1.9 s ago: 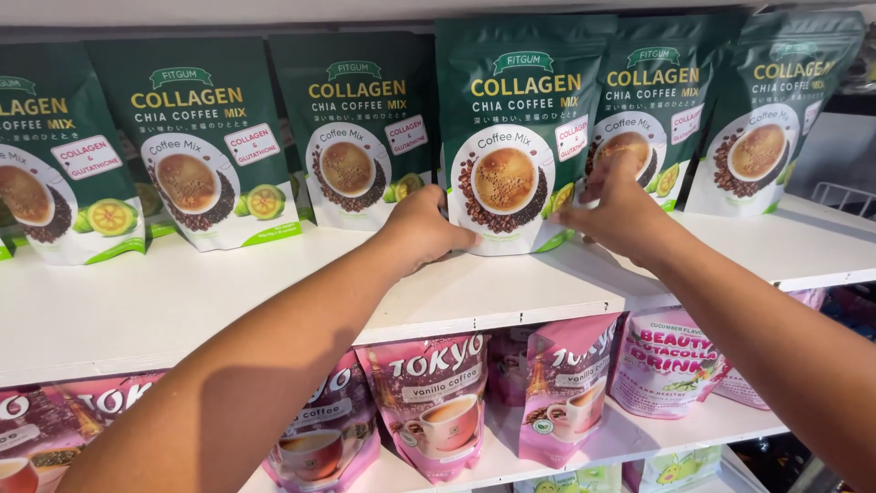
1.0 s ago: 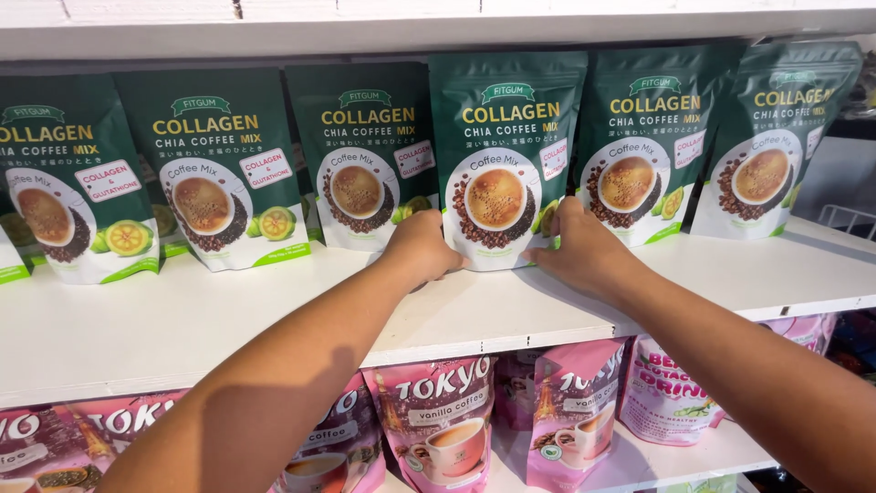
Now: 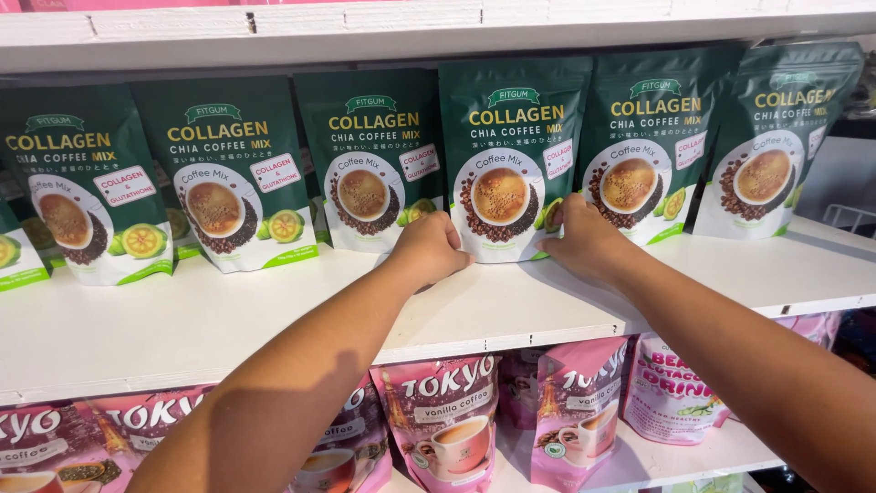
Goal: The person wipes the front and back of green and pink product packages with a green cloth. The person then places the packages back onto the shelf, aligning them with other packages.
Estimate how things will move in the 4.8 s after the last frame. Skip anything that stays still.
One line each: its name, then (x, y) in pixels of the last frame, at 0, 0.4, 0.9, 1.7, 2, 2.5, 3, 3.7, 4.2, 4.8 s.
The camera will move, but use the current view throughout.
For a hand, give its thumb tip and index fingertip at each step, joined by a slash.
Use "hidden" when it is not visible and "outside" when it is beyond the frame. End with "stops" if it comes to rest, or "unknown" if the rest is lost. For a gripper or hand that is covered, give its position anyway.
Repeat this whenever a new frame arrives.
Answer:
left hand: (469, 261)/(451, 248) (499, 287)/(491, 253) (565, 347)/(538, 282) outside outside outside outside outside outside outside
right hand: (541, 246)/(562, 219) (534, 265)/(555, 230) (565, 296)/(583, 252) outside outside outside outside outside outside outside

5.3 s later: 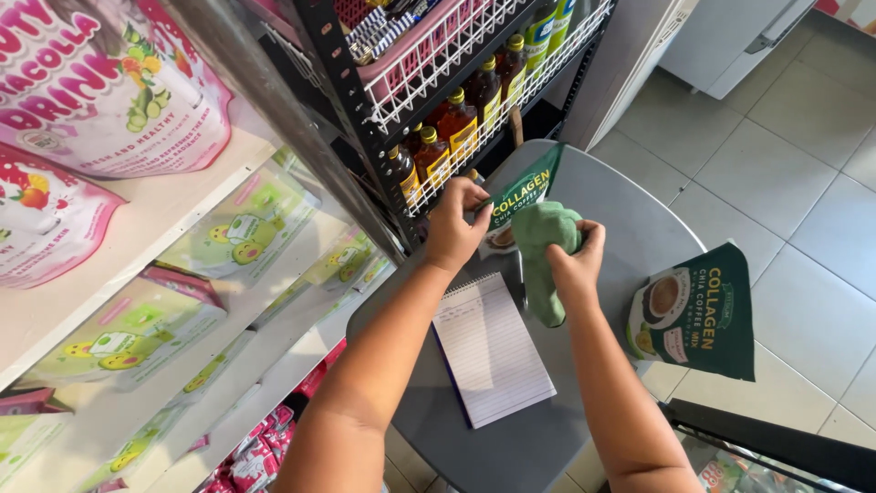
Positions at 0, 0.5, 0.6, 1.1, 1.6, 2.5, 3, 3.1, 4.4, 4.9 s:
green collagen coffee pouch: (520, 199) (513, 177) (509, 179) (482, 189) (453, 216) (462, 232) (452, 187) (458, 195) (469, 184) (454, 206)
green cloth: (543, 252) (528, 223) (523, 216) (498, 217) (485, 212) (517, 182) (495, 243) (516, 229) (492, 268) (469, 217)
left hand: (491, 204)/(485, 191) (498, 210)/(499, 236) (487, 212)/(501, 208) (456, 225)/(471, 216) (442, 231)/(460, 215) (446, 274)/(445, 247) (439, 224)/(445, 221) (438, 230)/(446, 223) (429, 209)/(448, 199) (438, 226)/(459, 213)
right hand: (553, 247)/(575, 226) (536, 239)/(544, 201) (508, 240)/(532, 201) (479, 224)/(514, 197) (462, 216)/(502, 194) (508, 163)/(531, 151) (472, 253)/(516, 227) (505, 222)/(542, 199) (477, 297)/(485, 258) (468, 209)/(486, 167)

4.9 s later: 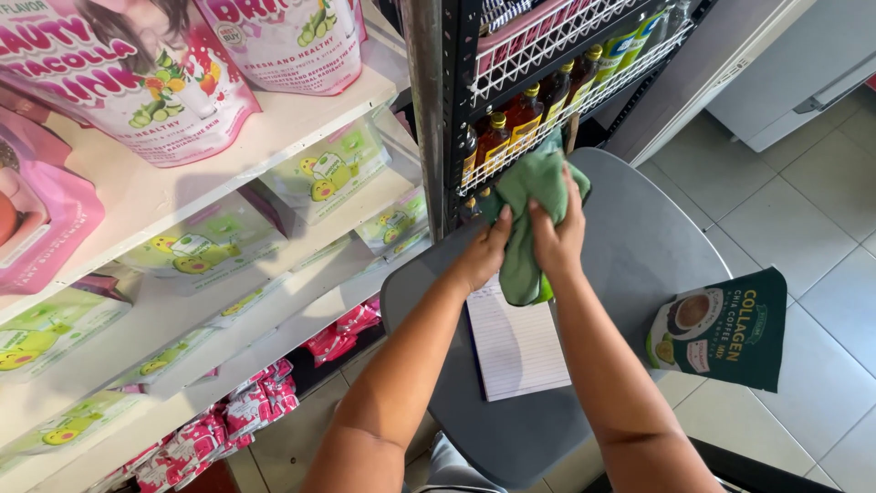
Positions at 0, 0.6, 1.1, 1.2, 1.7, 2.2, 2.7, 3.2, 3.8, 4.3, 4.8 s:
green collagen coffee pouch: (506, 199) (494, 210) (504, 220) (505, 215) (466, 169) (464, 186) (471, 185) (468, 184) (489, 158) (504, 167) (596, 122)
green cloth: (534, 208) (533, 196) (577, 173) (580, 168) (501, 241) (546, 258) (559, 258) (528, 267) (551, 276) (504, 320) (504, 320)
left hand: (503, 210)/(517, 205) (492, 212)/(507, 212) (467, 214)/(488, 206) (494, 250)/(493, 223) (471, 221)/(466, 208) (471, 223)/(470, 210) (471, 222)/(471, 217) (476, 226)/(473, 215) (475, 198)/(469, 181) (497, 212)/(493, 194) (541, 239)/(522, 169)
right hand: (536, 200)/(561, 164) (527, 186)/(575, 159) (565, 162)/(598, 135) (571, 154)/(602, 131) (486, 248)/(528, 223) (569, 239)/(544, 221) (589, 236)/(562, 216) (559, 238)/(533, 227) (556, 260)/(583, 243) (470, 274)/(536, 208) (547, 233)/(552, 206)

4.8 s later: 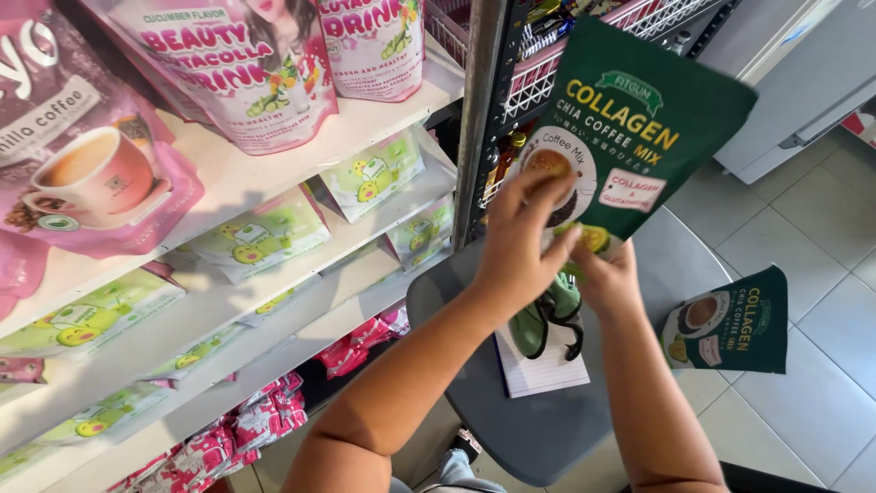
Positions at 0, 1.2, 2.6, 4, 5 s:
right hand: (574, 240)/(578, 217) outside outside outside outside

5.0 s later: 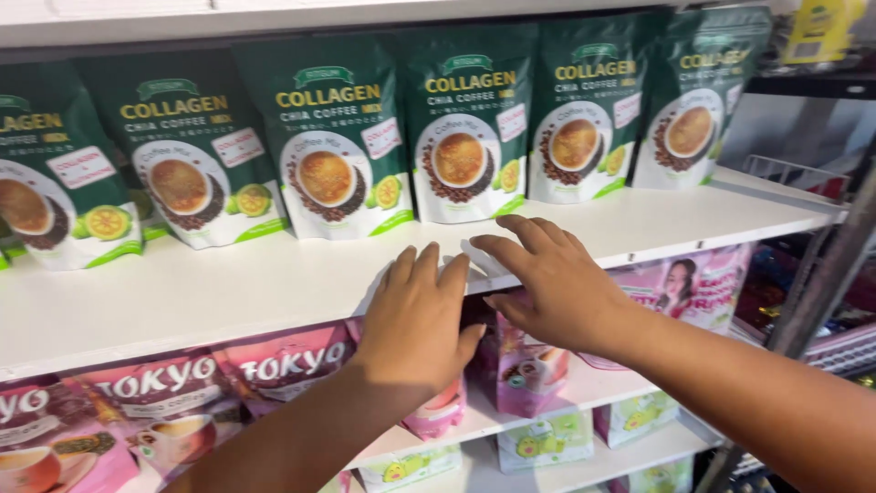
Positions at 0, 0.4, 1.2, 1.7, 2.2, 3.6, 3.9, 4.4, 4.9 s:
green collagen coffee pouch: hidden hidden outside outside outside outside (820, 481) (793, 480) outside
green cloth: outside outside outside outside outside outside outside outside (864, 476)
left hand: (475, 329)/(458, 257) (629, 369)/(614, 301) outside outside outside outside outside/(696, 491) outside/(690, 490) outside
right hand: (500, 304)/(476, 237) (642, 335)/(616, 264) outside outside outside outside outside outside (802, 471)/(830, 456)

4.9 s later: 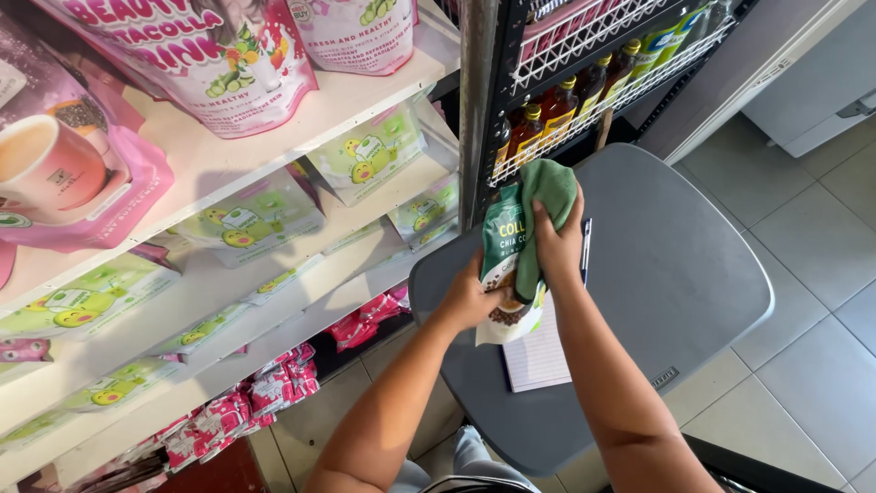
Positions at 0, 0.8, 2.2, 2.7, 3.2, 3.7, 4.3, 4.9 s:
green collagen coffee pouch: (506, 257) (511, 261) (510, 273) (496, 251) (509, 230) (495, 194) (492, 190) (522, 200)
green cloth: (543, 212) (551, 195) (546, 201) (562, 224) (588, 188) (526, 257) (532, 236) (567, 262)
left hand: (506, 290)/(490, 241) (500, 278)/(504, 264) (510, 240)/(532, 219) (448, 213)/(481, 204) (514, 292)/(512, 263) (497, 248)/(497, 234) (495, 247)/(502, 238) (488, 228)/(483, 212)
right hand: (535, 202)/(570, 176) (544, 192)/(565, 164) (557, 200)/(567, 190) (539, 247)/(549, 215) (560, 201)/(573, 181) (513, 272)/(542, 252) (510, 252)/(553, 235) (561, 245)/(546, 223)

